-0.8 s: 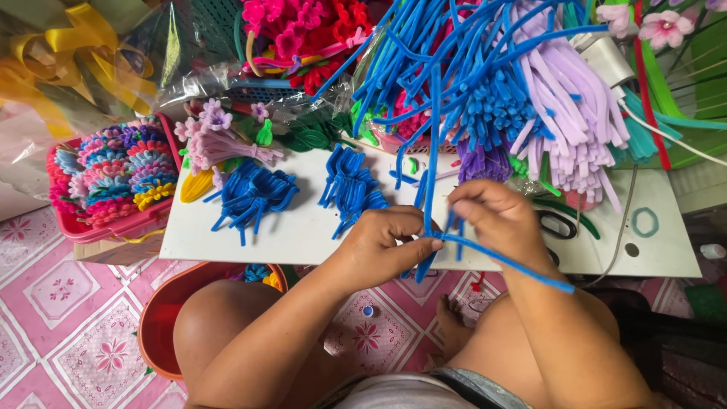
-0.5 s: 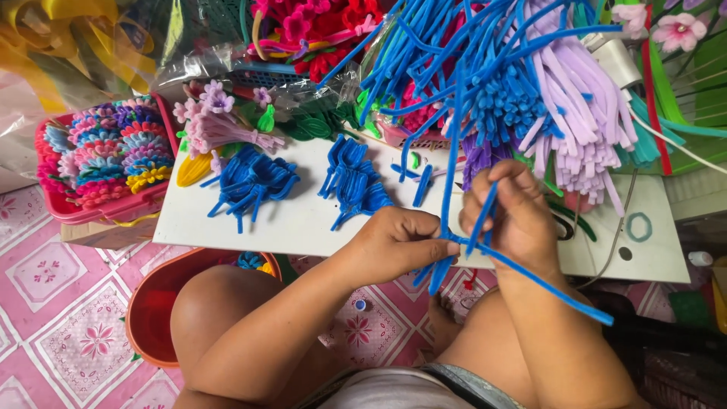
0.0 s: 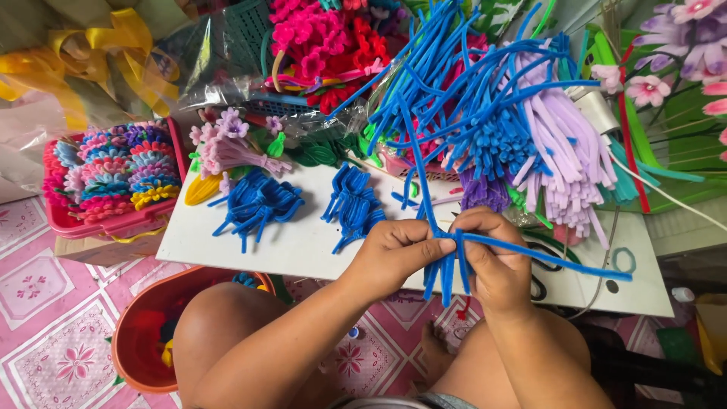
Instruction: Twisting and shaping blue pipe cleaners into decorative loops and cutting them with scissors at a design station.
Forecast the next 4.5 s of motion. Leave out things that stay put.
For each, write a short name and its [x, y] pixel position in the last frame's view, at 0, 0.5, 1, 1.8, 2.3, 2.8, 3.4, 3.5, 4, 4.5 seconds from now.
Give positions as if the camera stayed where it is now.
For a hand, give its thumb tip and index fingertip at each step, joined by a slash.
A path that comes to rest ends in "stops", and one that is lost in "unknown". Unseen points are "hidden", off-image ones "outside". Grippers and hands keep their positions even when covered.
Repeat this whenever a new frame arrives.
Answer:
long blue pipe cleaner with attached strips: [443, 236] [446, 243] [448, 253] [444, 257] [441, 254] [439, 265] [442, 256] [432, 256] [474, 274] [475, 277]
short blue pipe cleaner piece: [462, 259] [455, 273] [460, 282] [465, 285] hidden hidden hidden hidden hidden hidden
left hand: [451, 244]/[435, 270] [454, 250]/[434, 275] [456, 262]/[445, 269] [451, 265]/[445, 269] [429, 270]/[437, 260] [435, 277]/[443, 265] [420, 267]/[432, 258] [403, 265]/[418, 255] [472, 288]/[474, 283] [486, 277]/[479, 277]
right hand: [470, 240]/[465, 224] [472, 247]/[464, 239] [470, 263]/[467, 252] [463, 266]/[465, 257] [478, 267]/[480, 257] [468, 272]/[470, 267] [491, 278]/[488, 255] [491, 283]/[493, 267] [506, 295]/[510, 272] [503, 281]/[502, 274]

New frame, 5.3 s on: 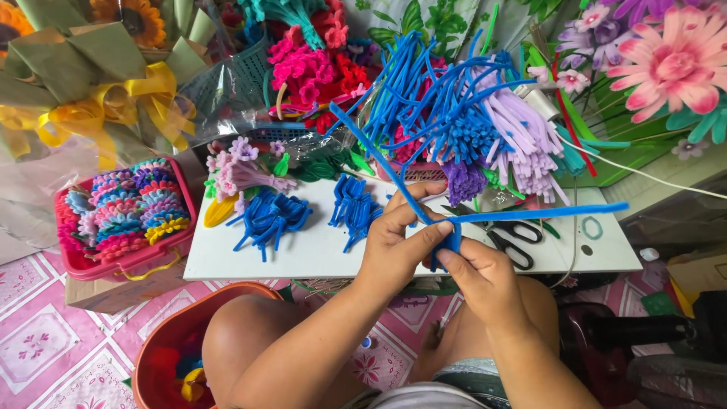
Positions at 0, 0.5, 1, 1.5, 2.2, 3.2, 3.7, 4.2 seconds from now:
long blue pipe cleaner with attached strips: [441, 225] [435, 245] [439, 232] [440, 228] [441, 239] [359, 213] [422, 256] [437, 270]
short blue pipe cleaner piece: hidden hidden hidden hidden hidden [420, 224] [469, 267] [463, 280]
left hand: [449, 226]/[450, 224] [449, 251]/[455, 246] [455, 241]/[459, 236] [418, 207]/[448, 208] [436, 247]/[427, 252] [379, 206]/[397, 209] [439, 261]/[443, 272] [449, 274]/[454, 285]
right hand: [438, 248]/[429, 264] [447, 268]/[461, 297] [455, 253]/[447, 270] [443, 251]/[432, 270] [444, 257]/[449, 286] [423, 230]/[426, 234] [474, 275]/[477, 278] [481, 279]/[478, 261]

